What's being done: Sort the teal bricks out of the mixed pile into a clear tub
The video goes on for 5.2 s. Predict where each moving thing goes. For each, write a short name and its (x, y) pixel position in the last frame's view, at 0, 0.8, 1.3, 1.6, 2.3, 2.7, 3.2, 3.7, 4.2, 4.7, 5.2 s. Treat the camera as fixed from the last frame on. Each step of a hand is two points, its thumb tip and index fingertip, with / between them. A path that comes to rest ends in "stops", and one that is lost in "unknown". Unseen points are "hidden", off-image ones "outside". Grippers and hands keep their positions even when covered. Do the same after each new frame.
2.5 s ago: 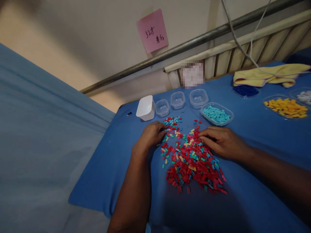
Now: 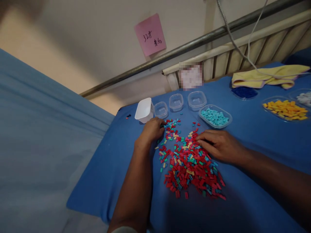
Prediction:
left hand: (162, 129)/(165, 124) (165, 126)/(165, 128) (208, 111)/(209, 110) (179, 111)/(182, 110) (174, 123)/(177, 124) (175, 122)/(178, 121) (177, 117)/(176, 115) (188, 115)/(184, 111) (179, 117)/(185, 116) (175, 125)/(179, 124) (177, 117)/(178, 116)

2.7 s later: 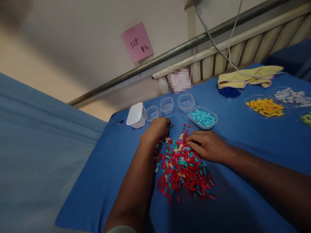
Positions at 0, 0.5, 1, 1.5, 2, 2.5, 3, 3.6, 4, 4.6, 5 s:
left hand: (167, 126)/(171, 124) (168, 121)/(168, 120) (177, 119)/(174, 116) (171, 121)/(177, 119) (167, 130)/(172, 128) (169, 122)/(170, 120) (171, 126)/(173, 125) (155, 123)/(158, 122) (160, 130)/(162, 129) (160, 133)/(162, 131) (182, 117)/(184, 115)

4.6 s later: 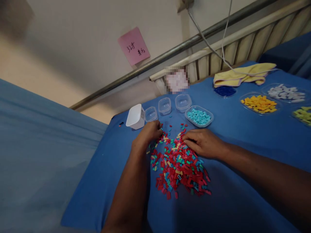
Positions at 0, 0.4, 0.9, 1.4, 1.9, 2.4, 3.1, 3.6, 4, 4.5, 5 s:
small handful of teal bricks: hidden (181, 113) (195, 113) hidden hidden hidden hidden hidden hidden hidden hidden
left hand: (159, 133)/(160, 132) (178, 117)/(180, 115) (192, 114)/(196, 116) unknown
right hand: (184, 141)/(182, 143) (184, 140)/(182, 143) (185, 141)/(183, 143) (185, 143)/(184, 146) (185, 143)/(184, 146) (185, 143)/(184, 146) (185, 143)/(184, 145) (185, 142)/(183, 144) (182, 143)/(179, 132) (184, 139)/(182, 127) (184, 136)/(182, 126)

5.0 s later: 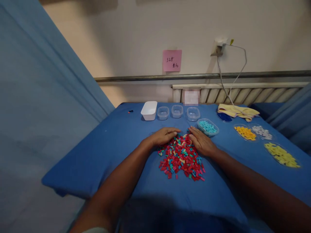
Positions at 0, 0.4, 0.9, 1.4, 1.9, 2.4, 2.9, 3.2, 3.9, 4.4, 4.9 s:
clear tub of teal bricks: (207, 127) (207, 127) (207, 127) (207, 127) (207, 127) (207, 126) (210, 123) (215, 121) (213, 114) stops
pile of mixed red, teal and cream bricks: (181, 157) (181, 163) (180, 159) (185, 161) (178, 154) (184, 154) (177, 149) (183, 152) stops
left hand: (177, 134)/(180, 133) (175, 143)/(178, 137) (170, 150)/(172, 150) (186, 150)/(185, 151) (202, 170)/(202, 157) (182, 152)/(182, 141) (203, 161)/(200, 145) (186, 149)/(185, 138) (185, 143)/(181, 134) (201, 158)/(197, 145) (174, 153)/(169, 141)
right hand: (189, 136)/(187, 130) (179, 143)/(174, 138) (193, 158)/(187, 151) (196, 156)/(191, 149) (206, 143)/(203, 140) (209, 135)/(215, 125) (211, 130)/(212, 128) (214, 126)/(216, 125) (208, 128)/(209, 121) (207, 133)/(204, 130) (192, 156)/(188, 140)

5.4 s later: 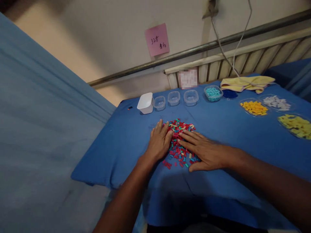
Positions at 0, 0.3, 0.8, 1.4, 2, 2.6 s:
empty clear plastic tub: (191, 98) (191, 98) (191, 98) (191, 98) (198, 106) (209, 114)
left hand: (172, 133)/(169, 124) (189, 157)/(179, 134) (167, 113)/(170, 115) (162, 116)/(170, 117) (164, 118)/(175, 119) (180, 130)/(184, 123)
right hand: (189, 172)/(177, 143) (182, 144)/(176, 130) (203, 119)/(202, 112) (197, 111)/(198, 103) (204, 113)/(203, 111) (200, 144)/(198, 141)

